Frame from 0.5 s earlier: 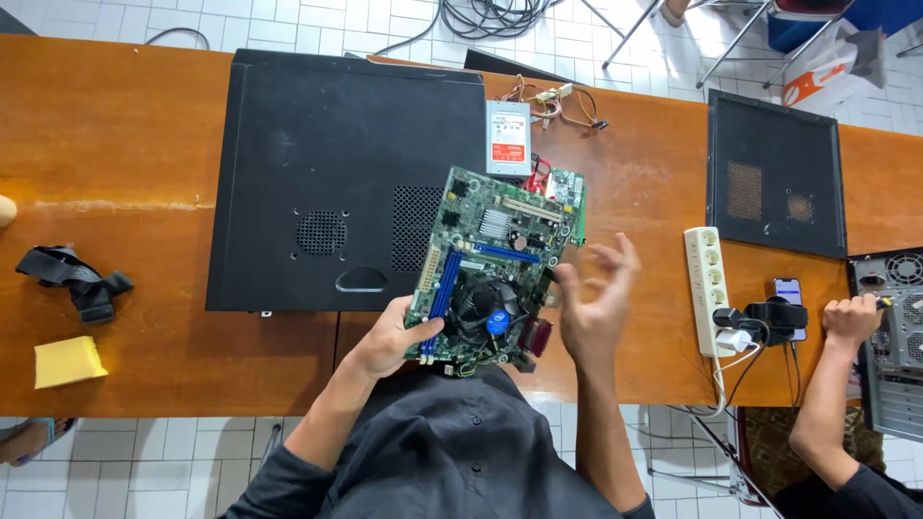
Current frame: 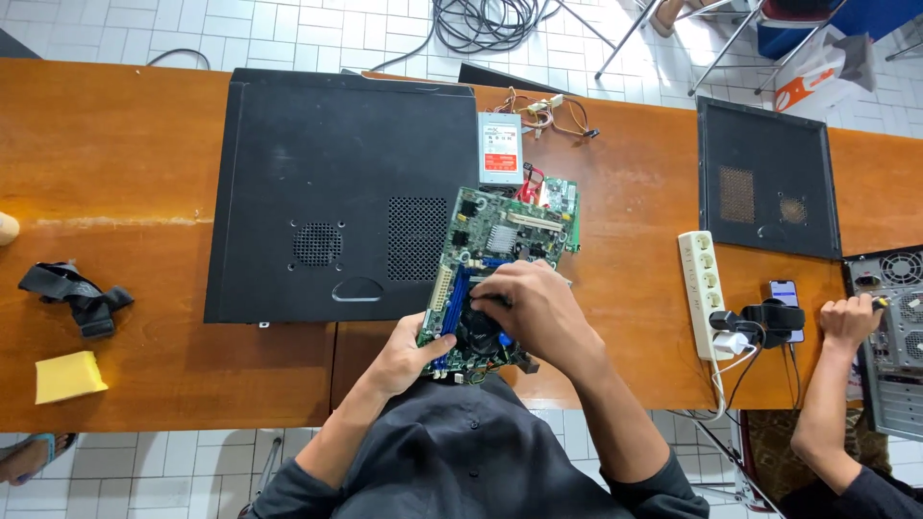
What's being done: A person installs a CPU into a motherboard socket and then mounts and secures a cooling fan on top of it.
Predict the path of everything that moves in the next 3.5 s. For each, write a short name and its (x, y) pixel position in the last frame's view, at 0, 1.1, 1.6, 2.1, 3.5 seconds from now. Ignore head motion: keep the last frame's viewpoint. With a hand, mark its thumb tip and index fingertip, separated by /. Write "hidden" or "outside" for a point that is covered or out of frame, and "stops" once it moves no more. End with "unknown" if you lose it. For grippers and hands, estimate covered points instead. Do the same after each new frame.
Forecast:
green motherboard with CPU cooling fan: (495, 285) (482, 277) (468, 284) (467, 274) (469, 315)
left hand: (453, 336)/(460, 327) (458, 328)/(458, 312) (404, 295)/(436, 290) (459, 329)/(445, 269) (473, 342)/(454, 320)
right hand: (477, 302)/(478, 299) (468, 281)/(474, 279) (455, 358)/(455, 279) (472, 294)/(493, 249) (473, 339)/(493, 301)

